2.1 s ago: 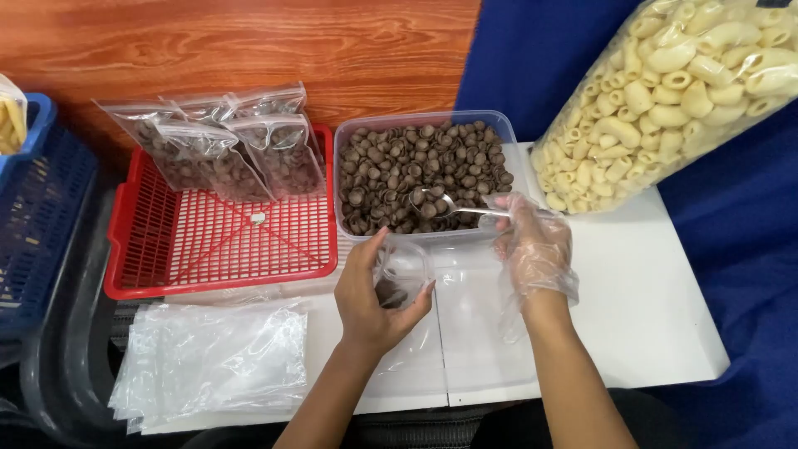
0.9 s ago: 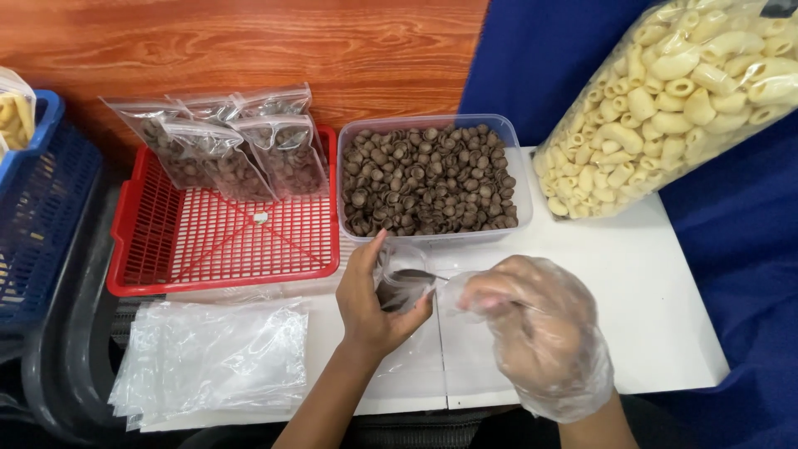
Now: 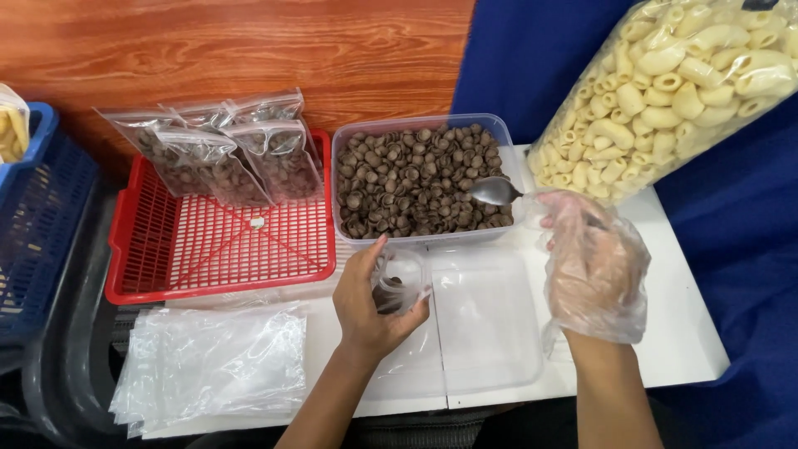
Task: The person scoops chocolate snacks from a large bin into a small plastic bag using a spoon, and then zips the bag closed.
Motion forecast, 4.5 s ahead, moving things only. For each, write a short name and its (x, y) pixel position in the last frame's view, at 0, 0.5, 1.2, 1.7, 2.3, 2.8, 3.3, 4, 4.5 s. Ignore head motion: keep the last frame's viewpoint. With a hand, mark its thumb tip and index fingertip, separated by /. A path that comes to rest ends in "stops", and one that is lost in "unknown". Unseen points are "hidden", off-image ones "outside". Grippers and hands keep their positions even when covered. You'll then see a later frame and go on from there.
metal spoon: (526, 196) (505, 208) (489, 211) (496, 228) (447, 273) (436, 291) (444, 278) (467, 210) (445, 220)
left hand: (424, 283)/(383, 239) (425, 284)/(383, 239) (425, 283)/(384, 238) (434, 281)/(386, 226) (446, 300)/(408, 237) (457, 307)/(392, 243) (435, 293)/(391, 240) stops
right hand: (563, 206)/(549, 211) (513, 206)/(514, 212) (533, 208)/(512, 215) (543, 212)/(532, 224) (466, 265)/(466, 258) (453, 299)/(446, 292) (530, 251)/(517, 253) (487, 209)/(469, 222) (463, 212)/(450, 232)

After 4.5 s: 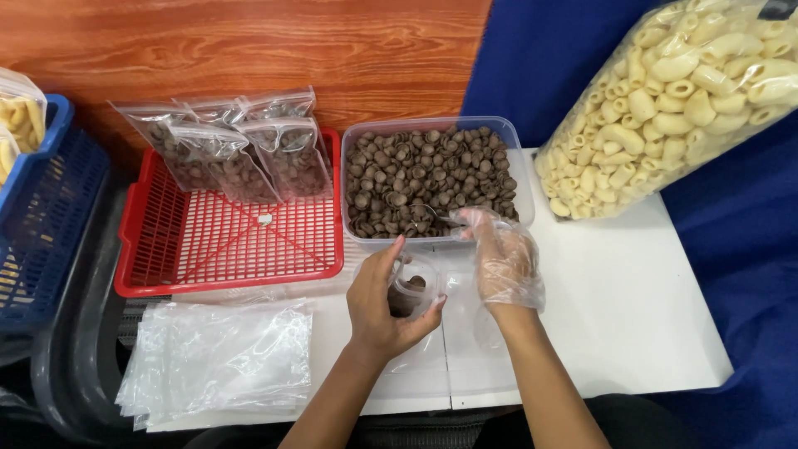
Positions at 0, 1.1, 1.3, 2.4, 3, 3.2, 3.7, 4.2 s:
metal spoon: (454, 221) (472, 224) (473, 225) (454, 291) (451, 286) (498, 218) (450, 210) (451, 218)
left hand: (443, 293)/(401, 239) (447, 294)/(402, 240) (448, 294)/(403, 241) (448, 303)/(400, 247) (425, 297)/(389, 244) stops
right hand: (472, 213)/(458, 234) (498, 212)/(479, 226) (504, 209)/(482, 231) (481, 296)/(464, 297) (494, 291)/(477, 289) (505, 240)/(490, 237) (467, 215)/(455, 212) (464, 209)/(452, 225)

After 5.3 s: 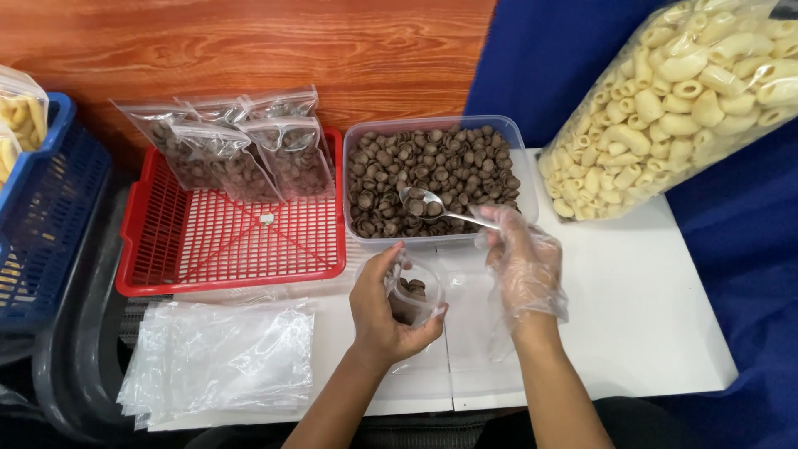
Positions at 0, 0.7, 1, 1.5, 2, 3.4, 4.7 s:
metal spoon: (464, 217) (491, 260) (462, 277) (510, 231) (480, 171) (447, 203) (490, 191)
right hand: (492, 207)/(478, 205) (553, 241)/(534, 265) (489, 292)/(471, 284) (620, 254)/(561, 248) (507, 165)/(489, 164) (460, 220)/(444, 207) (531, 177)/(513, 179)

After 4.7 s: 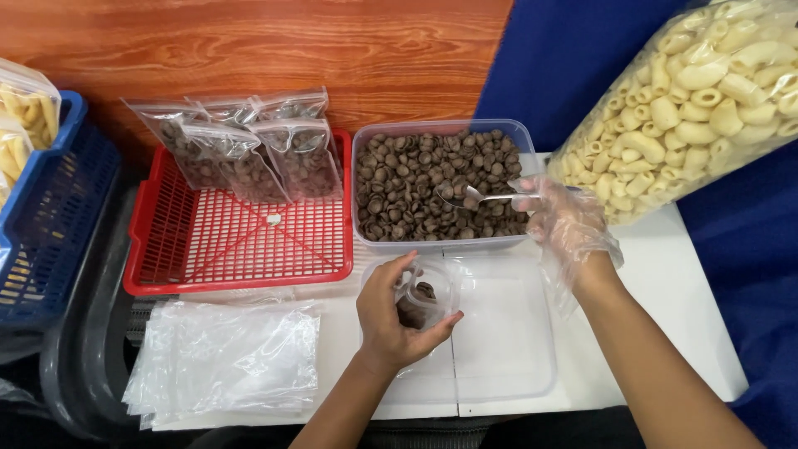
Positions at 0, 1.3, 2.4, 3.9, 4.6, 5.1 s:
metal spoon: (499, 196) (471, 289) (502, 205) (492, 205) (519, 231) (482, 279)
right hand: (541, 183)/(522, 184) (497, 295)/(494, 285) (529, 178)/(512, 211) (536, 187)/(514, 194) (590, 184)/(580, 207) (533, 301)/(505, 295)

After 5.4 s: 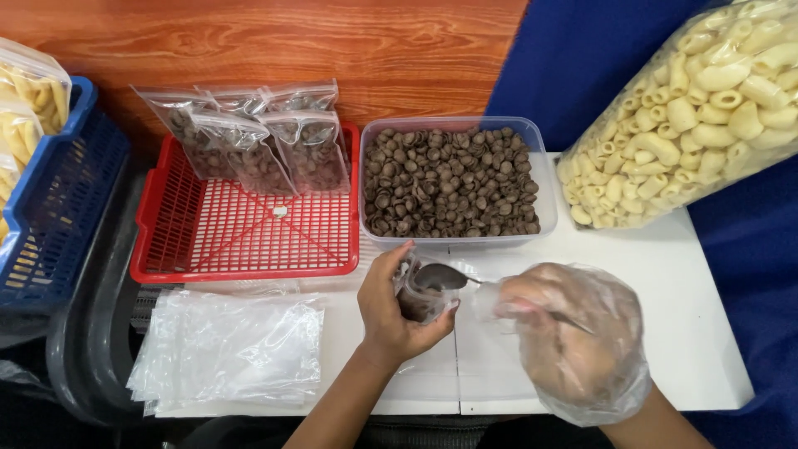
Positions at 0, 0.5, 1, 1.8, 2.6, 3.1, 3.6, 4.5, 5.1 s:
metal spoon: (484, 283) (472, 283) (485, 220) (495, 229) stops
small clear zip bag of chocolate snacks: (423, 297) (421, 295) (409, 275) (404, 291) (447, 339) (441, 350) (463, 355) (436, 327) (438, 319)
left hand: (453, 300)/(407, 247) (453, 297)/(406, 247) (445, 278)/(413, 243) (452, 285)/(418, 272) (437, 290)/(441, 296) (440, 304)/(442, 300) (439, 312)/(445, 307) (460, 315)/(428, 260) (459, 342)/(434, 259)
right hand: (526, 292)/(493, 298) (491, 283)/(507, 257) (494, 219)/(487, 224) (542, 228)/(573, 200) (465, 302)/(462, 285) (447, 291)/(441, 288) (478, 299)/(470, 296) (465, 295)/(461, 275) (487, 308)/(465, 293)

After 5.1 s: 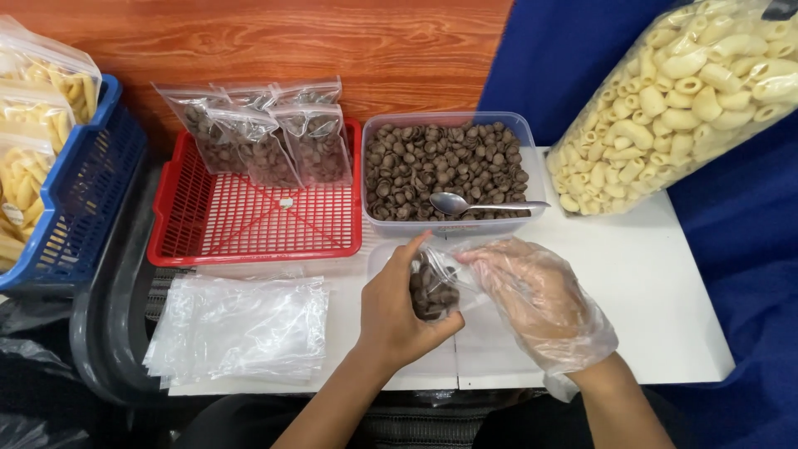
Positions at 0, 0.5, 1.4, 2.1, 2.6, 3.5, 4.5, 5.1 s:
small clear zip bag of chocolate snacks: (434, 287) (434, 289) (421, 274) (427, 289) (428, 310) (427, 313) (438, 308) (434, 315)
left hand: (454, 311)/(430, 234) (449, 311)/(435, 247) (447, 287)/(408, 237) (468, 308)/(426, 255) (431, 266)/(432, 276) (424, 268)/(422, 273) (429, 268)/(428, 270) (411, 269)/(418, 267)
right hand: (478, 271)/(458, 259) (462, 281)/(457, 278) (490, 208)/(492, 182) (437, 282)/(436, 276) (440, 281)/(451, 269) (428, 274)/(475, 210) (454, 265)/(457, 227) (433, 283)/(455, 219)

